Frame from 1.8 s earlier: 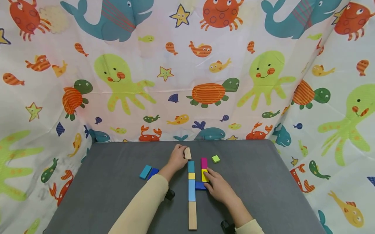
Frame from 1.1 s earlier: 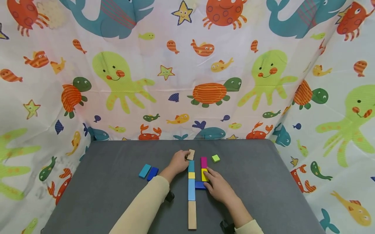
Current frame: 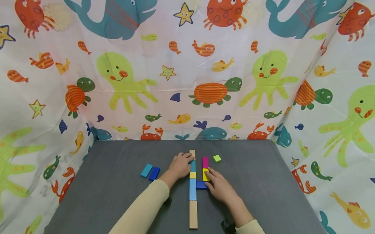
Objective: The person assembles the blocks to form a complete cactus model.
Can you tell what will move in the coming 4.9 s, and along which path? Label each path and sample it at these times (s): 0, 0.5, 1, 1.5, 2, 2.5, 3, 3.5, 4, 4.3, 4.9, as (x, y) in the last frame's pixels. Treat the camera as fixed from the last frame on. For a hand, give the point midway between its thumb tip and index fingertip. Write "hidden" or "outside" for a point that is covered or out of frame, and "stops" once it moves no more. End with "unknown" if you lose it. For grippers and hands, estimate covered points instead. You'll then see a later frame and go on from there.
small orange block: hidden hidden hidden hidden (229, 189) (223, 178) (208, 157) (195, 147) (192, 147) stops
left hand: (193, 159) (197, 168) (197, 181) (197, 182) unknown
right hand: (206, 177) (206, 176) (206, 176) (219, 175) (228, 188) (222, 178) (208, 157) (196, 147) (193, 146) stops

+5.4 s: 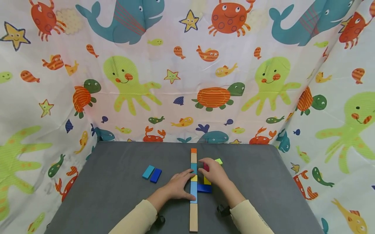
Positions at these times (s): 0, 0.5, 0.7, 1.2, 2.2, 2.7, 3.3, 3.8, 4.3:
dark blue rectangular block: (156, 175) (156, 175) (156, 175) (158, 176) (163, 178) (177, 172) (185, 171) stops
right hand: (200, 164) (205, 178) stops

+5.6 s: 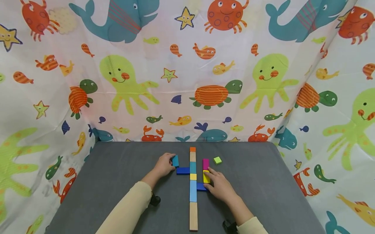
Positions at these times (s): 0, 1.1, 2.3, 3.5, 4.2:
small lime green block: (217, 161) (217, 161) (218, 161) (196, 148) hidden
left hand: (177, 160) (200, 156) (219, 161) (196, 148) unknown

